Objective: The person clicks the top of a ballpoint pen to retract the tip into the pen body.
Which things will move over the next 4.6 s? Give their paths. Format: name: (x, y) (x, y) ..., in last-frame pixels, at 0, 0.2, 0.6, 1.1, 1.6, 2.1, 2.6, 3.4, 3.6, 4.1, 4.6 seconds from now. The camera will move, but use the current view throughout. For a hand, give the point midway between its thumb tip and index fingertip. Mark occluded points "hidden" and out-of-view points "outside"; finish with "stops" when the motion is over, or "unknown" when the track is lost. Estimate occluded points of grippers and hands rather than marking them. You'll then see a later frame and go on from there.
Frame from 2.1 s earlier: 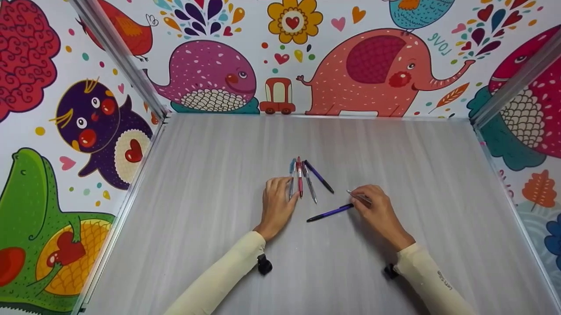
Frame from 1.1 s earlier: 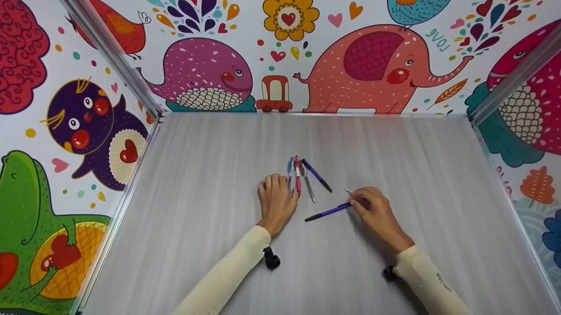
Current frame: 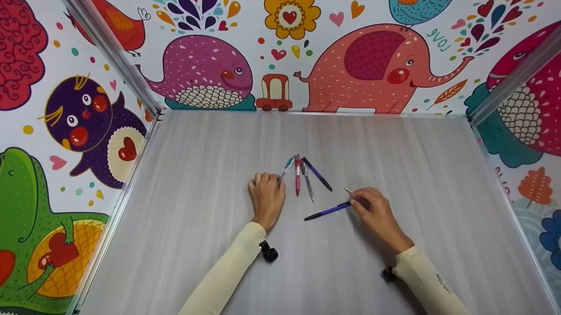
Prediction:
clear pen with light blue top: (283, 174) (281, 173) (281, 174) (293, 177) (310, 191) (320, 198) (322, 202) (330, 210) (329, 213) stops
left hand: (281, 183) (277, 183) (276, 185) (284, 191) (300, 203) (310, 209) (315, 213) (325, 225) (327, 227) (329, 229) (330, 230)
right hand: (351, 204) (351, 204) (351, 204) (350, 204) (345, 203) (343, 199) (343, 198) (339, 200) (337, 201) (332, 205) (331, 206)

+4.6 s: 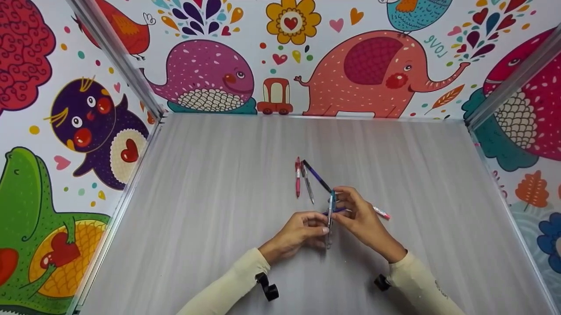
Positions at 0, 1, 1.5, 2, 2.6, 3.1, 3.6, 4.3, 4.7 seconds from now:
clear pen with light blue top: (330, 218) (331, 220) (331, 216) (326, 214) (314, 209) (301, 206) (285, 198) (273, 190) (272, 188)
left hand: (330, 231) (333, 232) (330, 229) (321, 226) (307, 218) (296, 214) (279, 206) (269, 198) (268, 195)

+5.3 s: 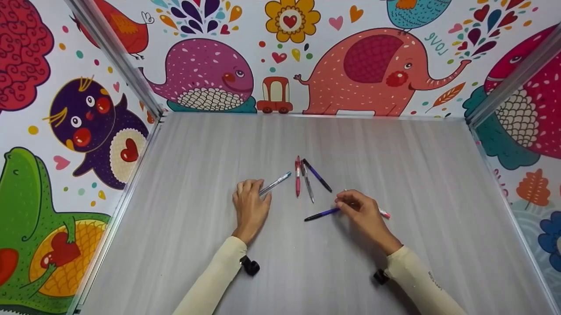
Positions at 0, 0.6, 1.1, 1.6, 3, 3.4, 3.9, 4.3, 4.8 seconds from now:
red click pen with white label: (297, 177) (297, 177) (297, 177) (297, 177) (298, 174) (293, 174) (296, 183) (306, 188) (322, 200)
left hand: (268, 191) (290, 194) (301, 193) (302, 189) (297, 185) (290, 185) (293, 192) (301, 198) (315, 209)

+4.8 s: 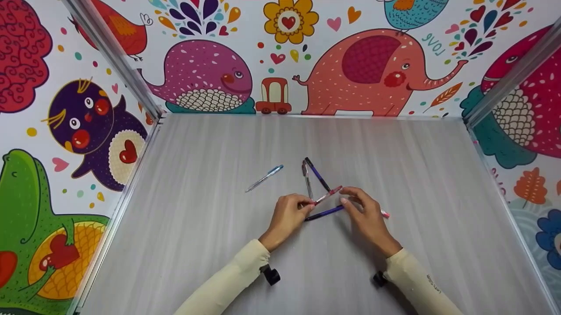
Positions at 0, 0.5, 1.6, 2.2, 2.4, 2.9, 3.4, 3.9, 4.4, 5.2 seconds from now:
red click pen with white label: (322, 199) (324, 204) (329, 212) (331, 218) (332, 219) (333, 219) (334, 219) (333, 219) (332, 219) (330, 215)
left hand: (314, 209) (318, 213) (330, 226) (333, 231) (333, 231) (335, 231) (335, 231) (334, 230) (332, 230) (329, 227)
right hand: (341, 200) (344, 199) (337, 201) (331, 206) (331, 207) (333, 207) stops

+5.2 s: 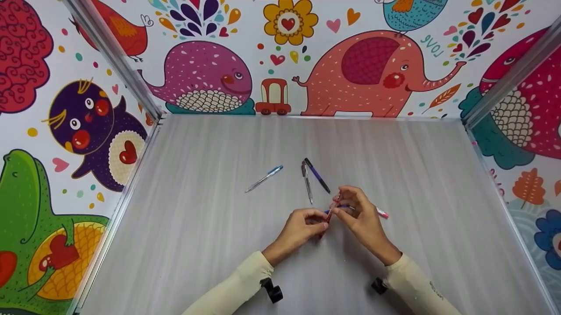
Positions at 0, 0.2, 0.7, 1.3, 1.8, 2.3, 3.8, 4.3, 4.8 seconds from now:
red click pen with white label: (330, 215) (329, 215) (323, 213) (309, 213) (296, 208) (286, 206) (282, 204) (277, 204) (277, 204)
left hand: (329, 227) (327, 226) (320, 221) (306, 219) (292, 215) (282, 213) (295, 205) (303, 197) (310, 192)
right hand: (335, 204) (336, 204) (334, 208) (327, 213) (328, 213) (329, 213) stops

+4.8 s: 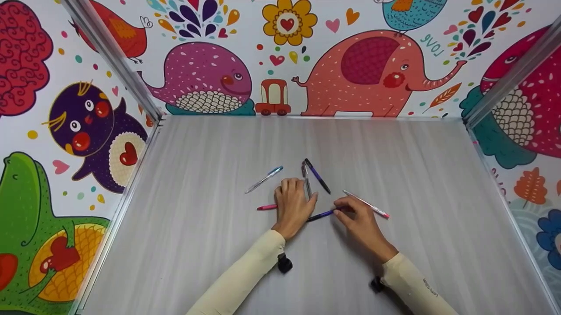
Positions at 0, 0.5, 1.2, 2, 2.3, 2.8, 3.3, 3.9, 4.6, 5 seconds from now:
clear grey pen with dark top: (307, 182) (307, 182) (307, 179) (315, 183) (323, 188) (329, 196) (333, 203) (336, 208) (334, 215) (334, 215)
left hand: (311, 193) (312, 192) (306, 190) (309, 195) (315, 200) (321, 207) (326, 213) (331, 221) (334, 228) (334, 228)
right hand: (334, 213) (334, 213) (336, 213) (338, 212) (338, 209) (346, 198) (348, 197) (345, 197) (338, 202) (337, 203)

